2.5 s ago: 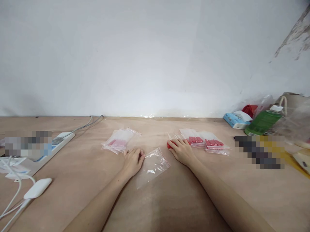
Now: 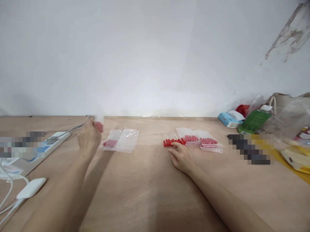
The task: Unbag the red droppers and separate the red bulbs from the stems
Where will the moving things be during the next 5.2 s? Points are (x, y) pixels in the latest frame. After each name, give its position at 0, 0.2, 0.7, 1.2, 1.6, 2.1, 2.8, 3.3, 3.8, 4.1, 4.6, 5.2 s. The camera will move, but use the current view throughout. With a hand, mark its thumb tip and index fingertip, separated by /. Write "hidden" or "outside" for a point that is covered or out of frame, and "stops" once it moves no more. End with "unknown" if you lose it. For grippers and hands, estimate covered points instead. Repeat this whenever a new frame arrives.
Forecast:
clear zip bag: (98, 124) (144, 148) (160, 163) (159, 162) (167, 162) (168, 162) (168, 163) (163, 160) (161, 158) (161, 158) (161, 158) (158, 157)
red-bulb droppers: hidden hidden hidden hidden hidden hidden hidden hidden hidden hidden (152, 156) (143, 153)
left hand: (97, 125)/(96, 125) (133, 141)/(132, 145) (152, 158)/(149, 152) (152, 161)/(151, 159) (155, 163)/(154, 162) (157, 164)/(155, 163) (158, 167)/(155, 164) (149, 161)/(153, 160) (149, 159)/(154, 159) (153, 165)/(153, 161) (153, 162)/(154, 159) (145, 156)/(144, 153)
right hand: (172, 153)/(168, 151) (170, 160)/(167, 148) (160, 172)/(157, 155) (161, 172)/(158, 156) (148, 168)/(159, 168) (154, 167)/(158, 169) (154, 166)/(159, 173) (161, 158)/(166, 164) (170, 168)/(171, 161) (169, 166)/(171, 160) stops

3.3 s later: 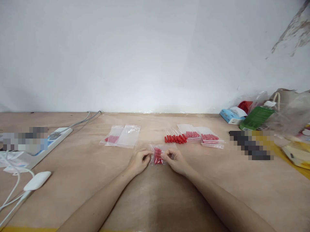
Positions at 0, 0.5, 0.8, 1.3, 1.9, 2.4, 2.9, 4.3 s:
red-bulb droppers: hidden hidden hidden (153, 151) (144, 149) (149, 133) (163, 137) (163, 137)
left hand: (150, 156)/(154, 155) (150, 154)/(155, 154) (154, 160)/(154, 156) (154, 157)/(155, 155) (146, 151)/(145, 148) (151, 134)/(151, 133) (160, 136)/(160, 133) (151, 160)/(154, 157)
right hand: (162, 153)/(167, 159) (171, 163)/(172, 156) (170, 160)/(172, 155) (170, 160)/(172, 155) (170, 159)/(172, 156) (171, 164)/(168, 153) (171, 166)/(167, 156) (170, 162)/(167, 157)

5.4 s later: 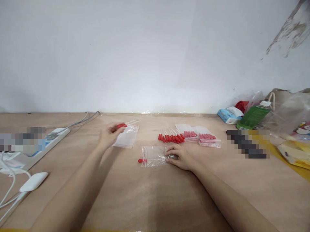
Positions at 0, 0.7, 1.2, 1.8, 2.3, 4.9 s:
clear zip bag: (112, 136) (112, 136) (112, 136) (112, 136) (112, 136) (127, 144)
red-bulb droppers: (122, 126) (154, 138) stops
red-bulb dropper: (142, 161) (142, 161) (142, 161) (112, 133) (147, 135) (152, 139)
left hand: (125, 128)/(124, 124) (158, 142)/(158, 136) (143, 162)/(144, 161) (119, 133)/(116, 133) (152, 136)/(150, 136) (116, 141)/(114, 142)
right hand: (167, 161)/(165, 156) (168, 161)/(165, 156) (167, 161)/(165, 156) (169, 166)/(165, 157) (168, 168)/(164, 156) (167, 160)/(164, 151)

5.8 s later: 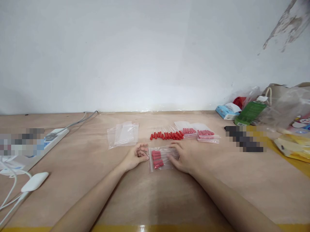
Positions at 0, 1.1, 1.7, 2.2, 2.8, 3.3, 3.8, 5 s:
clear zip bag: (163, 159) (166, 159) (168, 162) (170, 170) (170, 174) (168, 177) (167, 177) (163, 156)
red-bulb droppers: (157, 162) (161, 165) (159, 166) (162, 168) (161, 170) (159, 171) (156, 171) (156, 159)
left hand: (150, 158)/(148, 146) (158, 163)/(156, 155) (156, 160)/(157, 158) (157, 162)/(160, 159) (157, 165)/(158, 160) (156, 164)/(158, 159) (158, 156)/(154, 161) (153, 154)/(157, 150)
right hand: (170, 155)/(168, 148) (157, 157)/(151, 159) (157, 157)/(155, 158) (158, 158)/(151, 157) (159, 157)/(156, 157) (159, 155)/(157, 159) (159, 157)/(157, 159) (170, 159)/(169, 153)

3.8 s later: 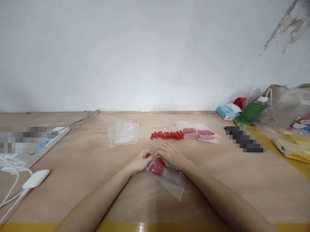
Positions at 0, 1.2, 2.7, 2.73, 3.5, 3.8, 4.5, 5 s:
clear zip bag: (167, 176) (163, 155) (161, 155) (161, 155) (163, 156) (164, 156) (163, 155) (161, 155)
red-bulb droppers: hidden (156, 150) (147, 135) stops
red-bulb droppers: (156, 169) (156, 158) (156, 157) (156, 157) (156, 157) (155, 157) (153, 158) (147, 152)
left hand: (159, 155)/(154, 159) (153, 153)/(157, 149) (149, 138)/(150, 136) (149, 138)/(150, 136) (156, 162)/(158, 148) (156, 162)/(161, 154) (155, 160)/(156, 160) (150, 153)/(152, 152)
right hand: (160, 156)/(157, 158) (170, 158)/(169, 152) stops

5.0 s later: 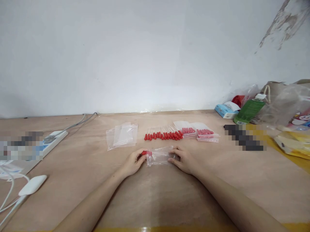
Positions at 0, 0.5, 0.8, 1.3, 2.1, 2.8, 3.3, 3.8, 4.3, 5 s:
clear zip bag: (160, 156) (159, 156) (159, 157) (159, 156) (159, 159) (124, 131) stops
zip bag of red droppers: (185, 129) (185, 129) (185, 129) (185, 129) (185, 129) (185, 129) (184, 127) (193, 123) (154, 161) (154, 161)
red-bulb droppers: (146, 153) (125, 144) (124, 129) (152, 135) stops
left hand: (148, 155)/(151, 153) (128, 143)/(129, 143) (126, 130)/(127, 128) (154, 137)/(153, 135) (151, 170)/(154, 149) (117, 132)/(115, 122) (124, 144)/(123, 136) (121, 141)/(123, 136) (126, 144)/(125, 138) (120, 143)/(124, 138)
right hand: (170, 160)/(169, 155) (170, 159)/(169, 155) (170, 159)/(169, 154) (170, 159)/(169, 154) (173, 164)/(166, 153) (185, 141)/(181, 137) (190, 134)/(185, 130) (197, 124)/(195, 121) (173, 161)/(163, 162) (172, 162)/(163, 162)

